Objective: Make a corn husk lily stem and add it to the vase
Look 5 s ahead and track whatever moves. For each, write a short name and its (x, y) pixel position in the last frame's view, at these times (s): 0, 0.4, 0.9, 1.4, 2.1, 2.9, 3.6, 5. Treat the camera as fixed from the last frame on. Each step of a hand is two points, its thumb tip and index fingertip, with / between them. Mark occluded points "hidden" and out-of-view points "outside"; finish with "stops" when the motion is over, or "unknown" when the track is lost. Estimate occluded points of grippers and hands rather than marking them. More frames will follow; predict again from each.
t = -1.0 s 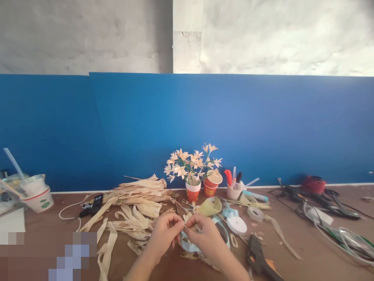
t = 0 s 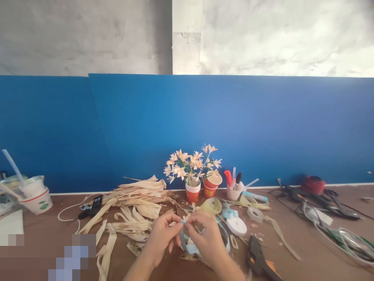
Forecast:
left hand: (185, 221)/(183, 224) (185, 220)/(182, 226) (187, 224)/(183, 231) (188, 223)/(183, 228) (187, 227)/(183, 232) (186, 224)/(183, 225) stops
right hand: (189, 224)/(188, 229) (191, 223)/(186, 226) (186, 230)/(186, 236) (192, 222)/(191, 229) (186, 231)/(188, 242) (190, 223)/(188, 231) (189, 227)/(188, 232) (187, 227)/(187, 232)

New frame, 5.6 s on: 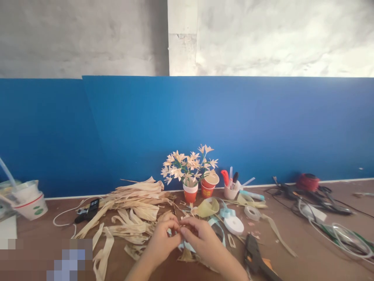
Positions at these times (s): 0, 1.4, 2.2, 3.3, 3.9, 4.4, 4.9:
black hot glue gun: (255, 256) (255, 256) (255, 256) (252, 245) (203, 236) stops
light blue ribbon: (188, 245) (193, 244) (192, 245) (198, 238) (193, 245) stops
left hand: (183, 232)/(180, 239) (182, 225)/(186, 228) (181, 225)/(185, 226) (183, 225)/(186, 228) (182, 225)/(184, 228) stops
right hand: (183, 230)/(176, 229) (182, 222)/(183, 224) (184, 222)/(187, 227) (268, 258)/(259, 250) (199, 235)/(199, 238) (202, 242)/(203, 242) (204, 241)/(204, 241)

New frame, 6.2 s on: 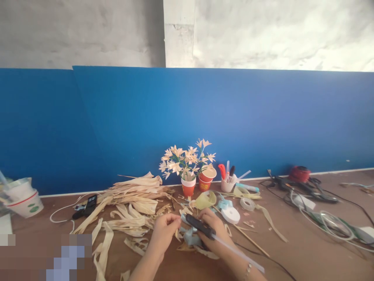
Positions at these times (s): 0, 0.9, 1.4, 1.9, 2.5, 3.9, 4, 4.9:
black hot glue gun: (201, 227) (214, 211) (249, 239) (255, 244) stops
left hand: (181, 219)/(182, 222) (181, 221)/(183, 224) (183, 216)/(184, 219) (186, 218)/(186, 220) (179, 219)/(183, 219) (178, 220)/(179, 228) stops
right hand: (204, 233)/(202, 232) (207, 215)/(210, 217) (266, 255)/(259, 247) (184, 217)/(186, 220) (182, 219)/(182, 223) (182, 220)/(181, 227) stops

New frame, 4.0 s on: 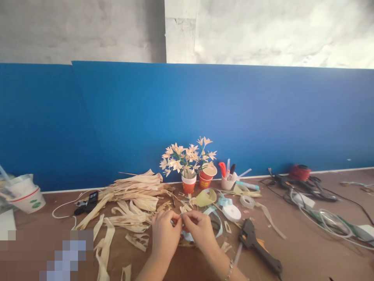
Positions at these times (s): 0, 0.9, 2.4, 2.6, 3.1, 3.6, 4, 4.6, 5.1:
black-handled scissors: (204, 235) (204, 235) (204, 235) (204, 235) (204, 235) (204, 235) (202, 230) (211, 222) (197, 229)
light blue ribbon: (188, 235) (186, 233) (187, 233) (188, 233) (191, 233) (192, 224) (189, 224) (189, 225) (186, 218)
thin lily stem: (181, 216) (180, 216) (180, 215) (180, 216) (183, 217) (177, 210) (176, 210) (172, 208) (172, 207)
left hand: (179, 217)/(179, 225) (177, 218)/(178, 225) (176, 217)/(181, 213) (176, 217)/(181, 216) (185, 219)/(184, 220) (180, 213)/(179, 217) (180, 215)/(179, 214) (176, 208)/(174, 209) (172, 207)/(172, 207)
right hand: (183, 216)/(181, 223) (183, 216)/(180, 223) (181, 219)/(176, 220) (182, 214)/(179, 217) (185, 210)/(188, 216) (201, 204)/(202, 212) (213, 233)/(204, 224) (211, 226)/(205, 221) (198, 233)/(194, 233)

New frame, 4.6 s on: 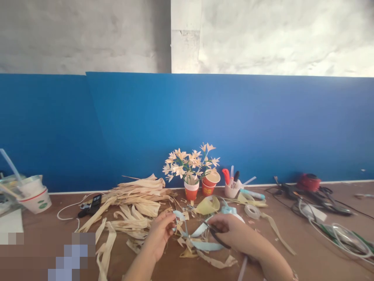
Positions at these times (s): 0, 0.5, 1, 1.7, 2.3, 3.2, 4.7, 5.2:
black-handled scissors: (214, 232) (199, 238) (191, 234) (185, 231) (185, 231) (185, 231) (190, 243) (194, 252)
light blue ribbon: (191, 234) (187, 226) (183, 219) (181, 215) (181, 217) (189, 232) stops
left hand: (178, 215)/(176, 216) (174, 214)/(174, 213) (176, 215)/(176, 214) (175, 214)/(174, 213) (174, 215)/(173, 215) (174, 216)/(173, 217) (173, 215)/(171, 207) (181, 218)/(180, 223)
right hand: (214, 236)/(208, 230) (200, 243)/(196, 242) (188, 240)/(185, 234) (180, 234)/(177, 233) (180, 237)/(177, 230) (181, 239)/(180, 234) (199, 254)/(194, 247) (191, 226)/(190, 233)

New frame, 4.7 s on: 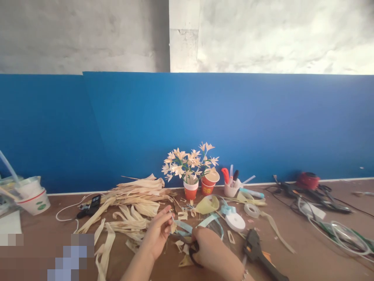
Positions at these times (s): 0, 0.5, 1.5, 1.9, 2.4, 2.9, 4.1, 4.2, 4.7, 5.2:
black-handled scissors: (189, 243) (199, 262) stops
thin lily stem: (172, 218) (177, 216) (161, 209) (170, 214) (161, 216) (174, 235) (185, 239) (185, 240) (181, 232) (183, 228)
left hand: (172, 214)/(170, 207) (181, 217)/(179, 222) (164, 207)/(162, 203) (166, 218)/(172, 214) (158, 219)/(160, 213) (173, 241)/(177, 244) (182, 244)/(184, 249) (183, 244)/(183, 247) (178, 237)/(181, 241) (186, 233)/(185, 233)
right hand: (198, 253)/(194, 247) (191, 226)/(190, 233) (192, 225)/(191, 231) (197, 253)/(189, 241) (206, 249)/(191, 230) (204, 247)/(191, 235) (194, 248)/(186, 249) (194, 248)/(186, 248) (226, 234)/(223, 234) (229, 230)/(225, 228)

